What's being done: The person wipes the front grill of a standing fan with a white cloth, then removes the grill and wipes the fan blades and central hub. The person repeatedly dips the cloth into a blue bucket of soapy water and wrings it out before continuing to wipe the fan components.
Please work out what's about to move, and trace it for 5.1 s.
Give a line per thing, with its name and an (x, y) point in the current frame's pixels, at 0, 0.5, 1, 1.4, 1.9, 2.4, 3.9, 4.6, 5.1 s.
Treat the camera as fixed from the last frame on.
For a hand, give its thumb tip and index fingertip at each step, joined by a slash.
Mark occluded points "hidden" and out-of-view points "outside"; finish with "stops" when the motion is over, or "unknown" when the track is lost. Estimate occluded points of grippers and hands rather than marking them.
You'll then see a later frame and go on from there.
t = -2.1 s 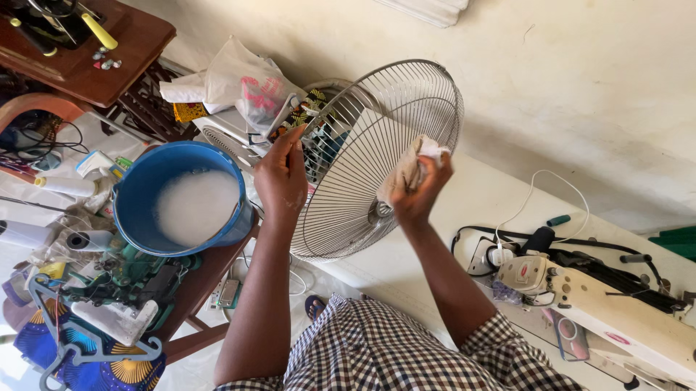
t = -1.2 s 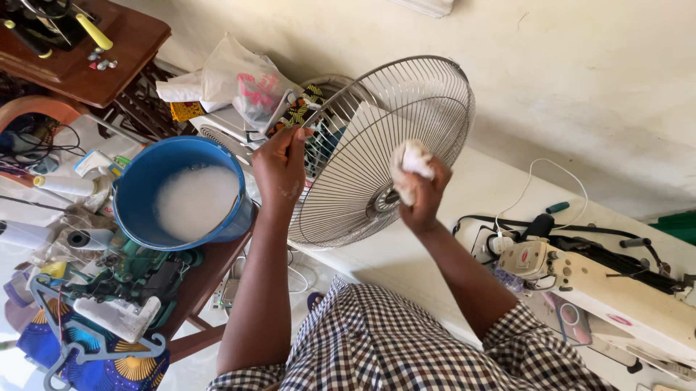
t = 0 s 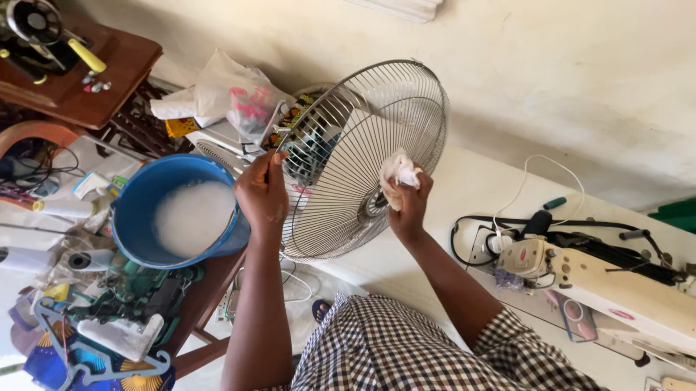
round wire fan grill: (362, 161) (367, 165) (380, 177) (365, 177) (372, 163) (359, 160) (351, 163) (357, 175) (347, 172)
white cloth: (398, 175) (474, 109) (416, 91) (455, 91) (402, 136) (377, 107) (389, 188) (363, 116) (386, 156)
left hand: (275, 154)/(279, 148) (279, 165)/(285, 162) (300, 171)/(256, 153) (377, 110)/(368, 115) (335, 113)/(335, 105) (318, 118)/(316, 112) (272, 160)/(272, 152) (330, 133)/(320, 129) (302, 130)/(296, 141)
right hand: (394, 188)/(394, 182) (500, 99)/(490, 84) (411, 92)/(421, 82) (451, 102)/(464, 85) (392, 155)/(394, 131) (379, 134)/(372, 109) (389, 200)/(382, 181) (367, 137)/(368, 119) (378, 167)/(380, 156)

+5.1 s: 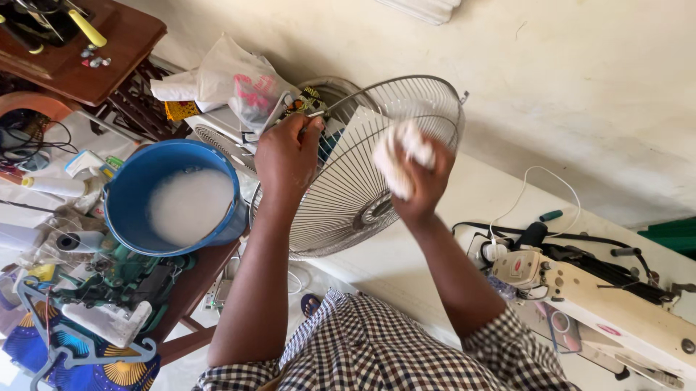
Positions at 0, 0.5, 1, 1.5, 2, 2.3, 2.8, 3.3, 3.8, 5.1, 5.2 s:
round wire fan grill: (361, 167) (363, 168) (368, 166) (374, 160) (374, 155) (386, 151) (367, 158) (370, 156) (360, 157) (372, 161) (378, 162)
white cloth: (401, 154) (387, 198) (392, 193) (410, 131) (440, 101) (393, 82) (390, 182) (400, 136) (412, 106) (382, 180) (389, 193)
left hand: (319, 120)/(312, 131) (303, 131)/(302, 141) (295, 136)/(294, 141) (291, 137)/(291, 142) (288, 149)/(289, 162) (280, 134)/(253, 134) (341, 107)/(351, 85) (341, 111)/(352, 92) (328, 113)/(339, 97) (334, 119)/(341, 105) (334, 121)/(341, 106)
right hand: (392, 164)/(395, 154) (381, 200)/(380, 187) (378, 192)/(387, 194) (403, 146)/(404, 119) (429, 117)/(444, 86) (389, 102)/(390, 77) (379, 180)/(396, 192) (390, 150)/(394, 133) (412, 135)/(408, 106) (370, 182)/(373, 179) (375, 190)/(380, 188)

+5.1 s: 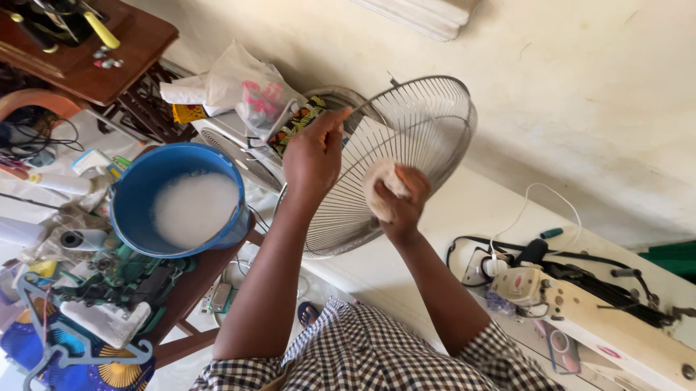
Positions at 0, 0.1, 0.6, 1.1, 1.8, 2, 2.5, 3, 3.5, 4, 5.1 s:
round wire fan grill: (375, 167) (381, 169) (376, 169) (375, 163) (364, 165) (360, 160) (369, 155) (367, 155) (361, 158) (355, 146) (352, 150)
white cloth: (385, 187) (391, 200) (395, 186) (402, 135) (401, 157) (407, 197) (386, 199) (406, 169) (401, 202) (382, 209) (397, 208)
left hand: (340, 126)/(346, 112) (340, 128)/(346, 113) (331, 136)/(338, 120) (324, 131)/(331, 116) (294, 146)/(297, 132) (284, 147)/(285, 131) (295, 140)/(299, 125) (295, 138)/(297, 123) (285, 147)/(288, 133) (290, 141)/(290, 125) (276, 139)/(277, 128)
right hand: (372, 188)/(376, 185) (378, 196)/(382, 194) (382, 184)/(385, 183) (399, 149)/(395, 131) (397, 169)/(393, 154) (406, 205)/(406, 195) (381, 212)/(382, 204) (409, 185)/(407, 175) (394, 211)/(399, 199) (383, 201)/(374, 196) (402, 214)/(395, 212)

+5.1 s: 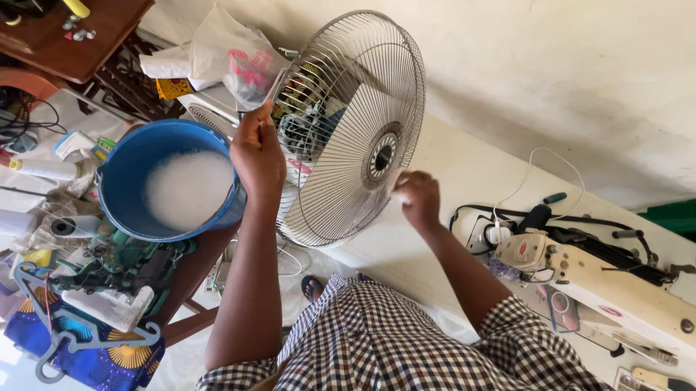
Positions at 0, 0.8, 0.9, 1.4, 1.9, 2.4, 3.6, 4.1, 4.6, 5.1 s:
round wire fan grill: (348, 130) (351, 136) (352, 136) (350, 139) (352, 140) (357, 138) (400, 164) (380, 173) (374, 173) (369, 175)
white cloth: (397, 190) (380, 194) (393, 187) (378, 195) (400, 179) (413, 159) (520, 191) (416, 189) (364, 149) (360, 149)
left hand: (267, 122)/(267, 110) (272, 127)/(272, 111) (271, 130)/(271, 115) (267, 132)/(267, 119) (273, 136)/(273, 122) (282, 135)/(284, 122) (400, 215)/(374, 208) (361, 262)/(348, 248) (335, 247)/(341, 247) (333, 249)/(340, 249)
right hand: (403, 195)/(395, 194) (380, 197)/(381, 188) (394, 196)/(392, 188) (382, 205)/(380, 192) (401, 189)/(401, 177) (413, 166)/(413, 153) (515, 185)/(525, 180) (412, 186)/(413, 175) (367, 155)/(362, 148) (360, 153)/(356, 152)

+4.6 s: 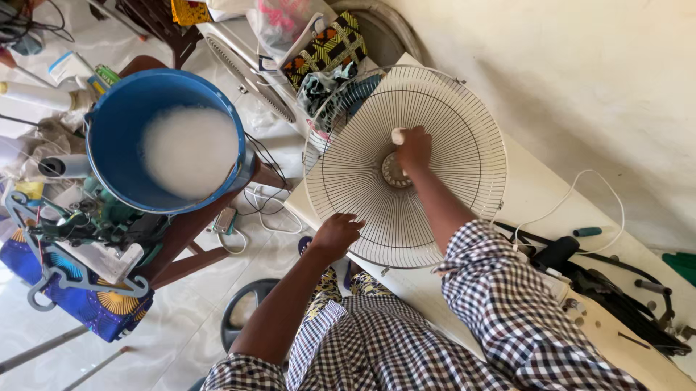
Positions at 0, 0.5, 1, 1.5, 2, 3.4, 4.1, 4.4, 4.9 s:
white cloth: (399, 136) (394, 136) (395, 141) (382, 151) (388, 147) (395, 158) (384, 179) (393, 169) (392, 165)
right hand: (401, 144)/(397, 134) (394, 141)/(389, 137) (398, 150)/(390, 142) (392, 162)/(378, 151) (399, 154)/(388, 148) (404, 161)/(386, 154) (383, 188)/(371, 187) (400, 180)/(387, 177) (394, 181)/(379, 174)

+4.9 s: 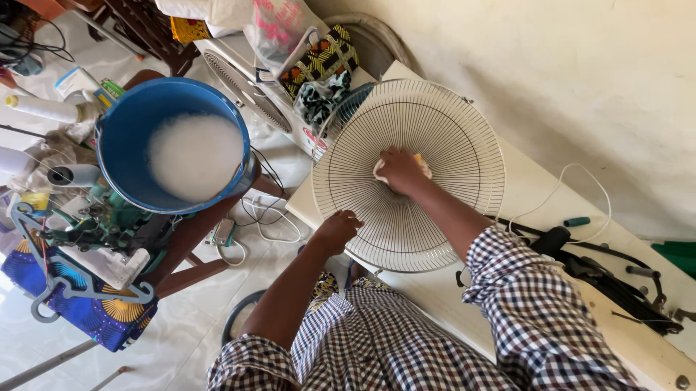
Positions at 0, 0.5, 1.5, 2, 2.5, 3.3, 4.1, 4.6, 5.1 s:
white cloth: (391, 167) (396, 173) (454, 174) stops
left hand: (344, 240)/(357, 237) (347, 240)/(357, 238) (347, 240)/(356, 240) (351, 241)/(357, 242) (348, 242)/(356, 242) (344, 249)/(357, 241) (365, 241)/(364, 217) stops
right hand: (393, 183)/(379, 177) (395, 181)/(387, 180) (392, 179)/(393, 179) (393, 178)/(393, 181) (398, 178)/(397, 179) (394, 182)/(392, 181) (395, 178)/(393, 176) (383, 184)/(383, 178) (390, 187)/(388, 181)

